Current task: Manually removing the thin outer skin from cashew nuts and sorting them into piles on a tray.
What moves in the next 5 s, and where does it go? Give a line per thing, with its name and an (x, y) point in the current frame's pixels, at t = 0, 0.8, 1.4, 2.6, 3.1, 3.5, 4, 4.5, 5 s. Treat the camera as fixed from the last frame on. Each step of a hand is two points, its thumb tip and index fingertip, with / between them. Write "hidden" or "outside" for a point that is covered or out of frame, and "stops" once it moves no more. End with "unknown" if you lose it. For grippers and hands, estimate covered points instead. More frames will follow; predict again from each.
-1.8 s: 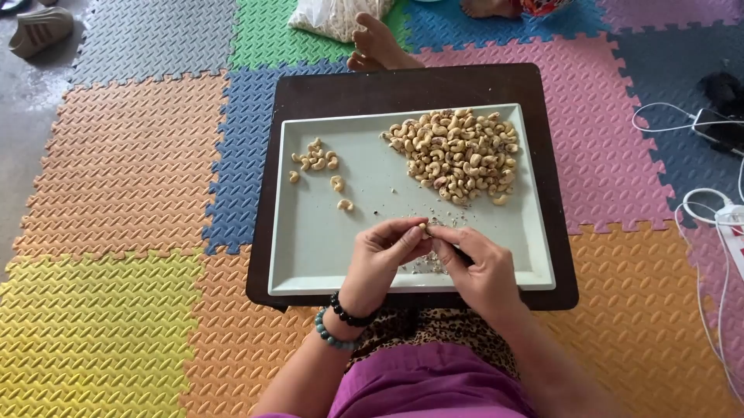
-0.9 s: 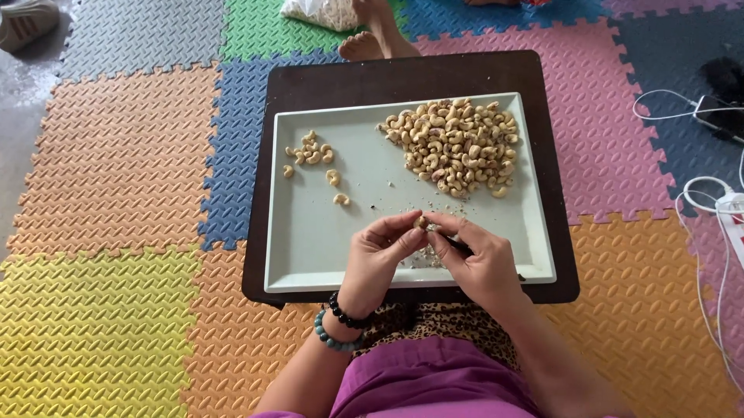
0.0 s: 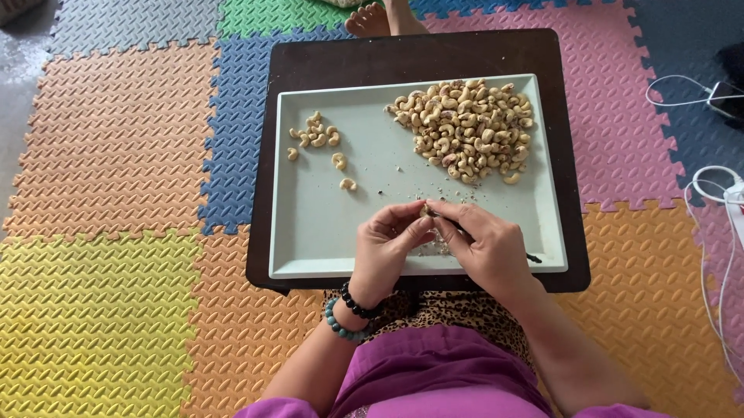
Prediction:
small black-handled knife: (460, 230) (472, 230) (467, 230) (467, 229) (544, 250) (475, 233) (543, 251) (473, 231) (541, 251)
right hand: (433, 217)/(427, 203) (439, 219)/(435, 193) (434, 219)/(429, 201) (441, 220)/(432, 204) (449, 218)/(438, 201) (441, 227)/(434, 201) (442, 223)/(433, 209) stops

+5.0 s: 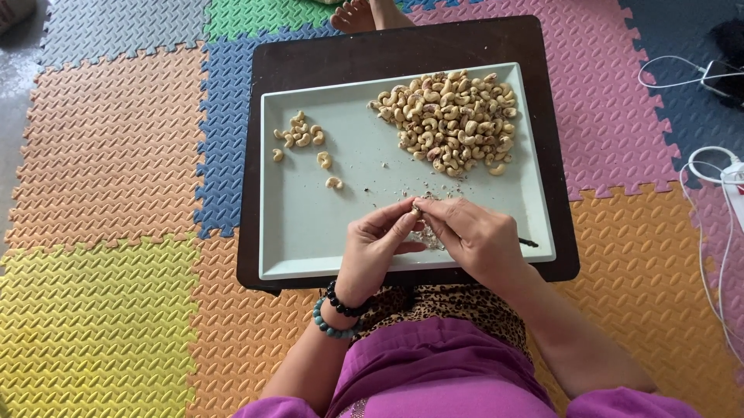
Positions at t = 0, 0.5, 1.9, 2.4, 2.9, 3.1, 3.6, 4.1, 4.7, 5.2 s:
small black-handled knife: (525, 242) (456, 224) (458, 226) (533, 233) (531, 243) (452, 225) (456, 229) (530, 253) (461, 230) (465, 228)

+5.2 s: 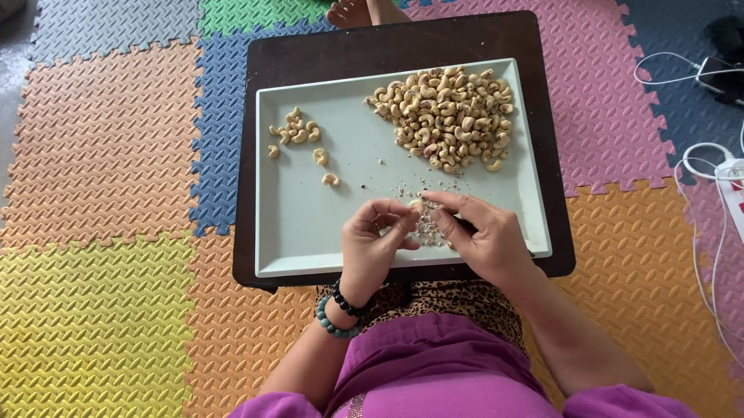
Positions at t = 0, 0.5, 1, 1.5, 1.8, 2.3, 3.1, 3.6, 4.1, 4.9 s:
small black-handled knife: (464, 224) (495, 200) (491, 199) (495, 208) (472, 218) (463, 218) (456, 225) (460, 220) (462, 226) (455, 220)
cashew nut: (416, 206) (382, 183) (352, 163) (326, 144) stops
cashew nut: hidden hidden hidden hidden (422, 188) (419, 194) (413, 197) stops
left hand: (415, 216)/(409, 211) (422, 202)/(422, 185) (328, 147)/(320, 131) (408, 151)/(406, 134) (417, 193)/(422, 175) (412, 202)/(415, 183) (412, 205)/(411, 193) (408, 200)/(411, 188) (414, 212)/(413, 190) (412, 212)/(412, 192)
right hand: (435, 212)/(427, 195) (481, 192)/(475, 176) (476, 193)/(473, 179) (474, 197)/(472, 175) (435, 210)/(433, 191) (430, 207)/(426, 190) (427, 208)/(419, 198) (425, 209)/(419, 187) (428, 213)/(423, 195) (426, 211)/(423, 195)

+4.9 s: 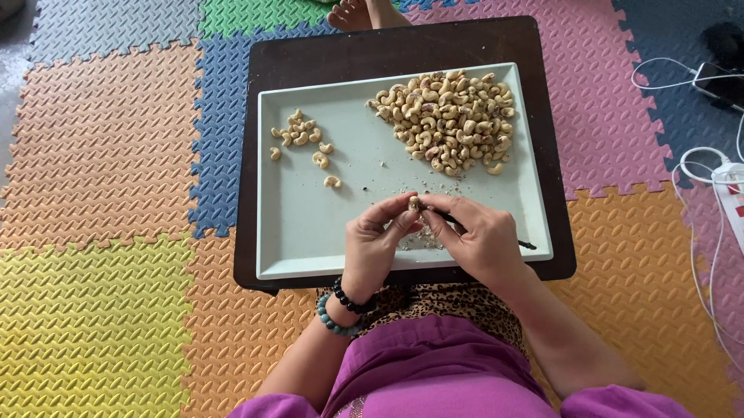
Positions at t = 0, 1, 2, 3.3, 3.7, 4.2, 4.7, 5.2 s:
small black-handled knife: (453, 222) (458, 222) (459, 220) (477, 211) (486, 210) (457, 227) (457, 232) (524, 252)
cashew nut: (414, 203) (416, 205) (408, 199) (336, 146) stops
cashew nut: hidden hidden hidden hidden (420, 182) (417, 211) stops
left hand: (410, 214)/(411, 194) (414, 214)/(413, 195) (397, 196)/(411, 201) (401, 139)/(404, 130) (416, 186)/(423, 171) (414, 220)/(414, 201) stops
right hand: (425, 213)/(422, 197) (424, 214)/(422, 191) (428, 208)/(422, 196) (457, 201)/(454, 195) (464, 195)/(456, 182) (423, 219)/(420, 201) (417, 220)/(414, 202) (431, 219)/(420, 207)

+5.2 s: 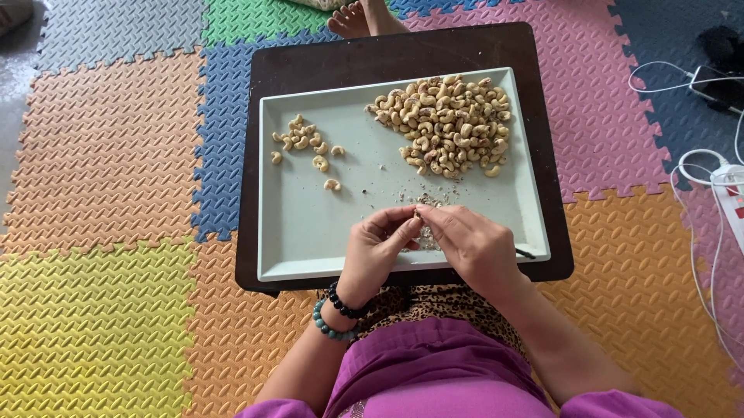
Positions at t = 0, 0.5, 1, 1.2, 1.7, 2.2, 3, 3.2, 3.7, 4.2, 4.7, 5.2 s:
small black-handled knife: (523, 253) (458, 233) (458, 233) (457, 232) (522, 254) (522, 251) (520, 254) (523, 251) (457, 230) stops
left hand: (418, 222)/(418, 208) (415, 222)/(415, 205) (414, 225)/(415, 209) (415, 224)/(415, 210) (416, 223)/(414, 209) (414, 223)/(414, 211) (412, 221)/(414, 210) (413, 219)/(413, 211) (400, 208)/(406, 206) stops
right hand: (431, 221)/(420, 208) (423, 227)/(419, 205) (421, 226)/(416, 208) (417, 227)/(414, 210) (425, 219)/(417, 207) (425, 222)/(417, 211) (423, 221)/(414, 211) (425, 221)/(417, 209) (422, 221)/(420, 203) (427, 219)/(418, 209) (425, 219)/(420, 202) (420, 221)/(415, 204)

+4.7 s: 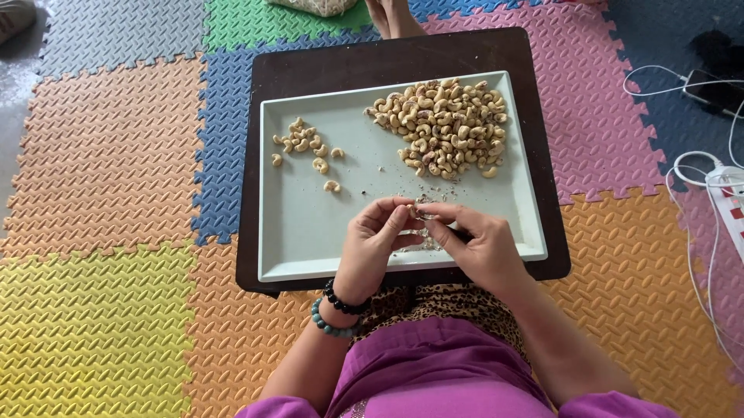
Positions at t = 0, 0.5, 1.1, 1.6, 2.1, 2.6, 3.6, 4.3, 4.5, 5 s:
small black-handled knife: (460, 232) (455, 233) (516, 248) (450, 234) (455, 229) (519, 248) (472, 216) (471, 220) (462, 229) (457, 233)
cashew nut: (413, 210) (413, 214) (411, 216) (410, 218) (411, 213) (410, 213) hidden (329, 164) stops
cashew nut: hidden hidden hidden hidden hidden hidden hidden (411, 184) (412, 206) (416, 214)
left hand: (404, 208)/(412, 203) (403, 212)/(409, 204) (404, 213)/(410, 207) (404, 214)/(409, 208) (404, 215)/(408, 207) (408, 219)/(410, 210) (347, 166)/(344, 150) (405, 193)/(407, 176) (406, 212)/(409, 201) (411, 221)/(408, 207)
right hand: (423, 221)/(418, 204) (418, 223)/(413, 206) (423, 219)/(414, 214) (422, 221)/(416, 212) (427, 220)/(420, 204) (422, 220)/(414, 210) (451, 207)/(446, 196) (442, 207)/(440, 188) (429, 217)/(424, 202) (424, 219)/(419, 204)

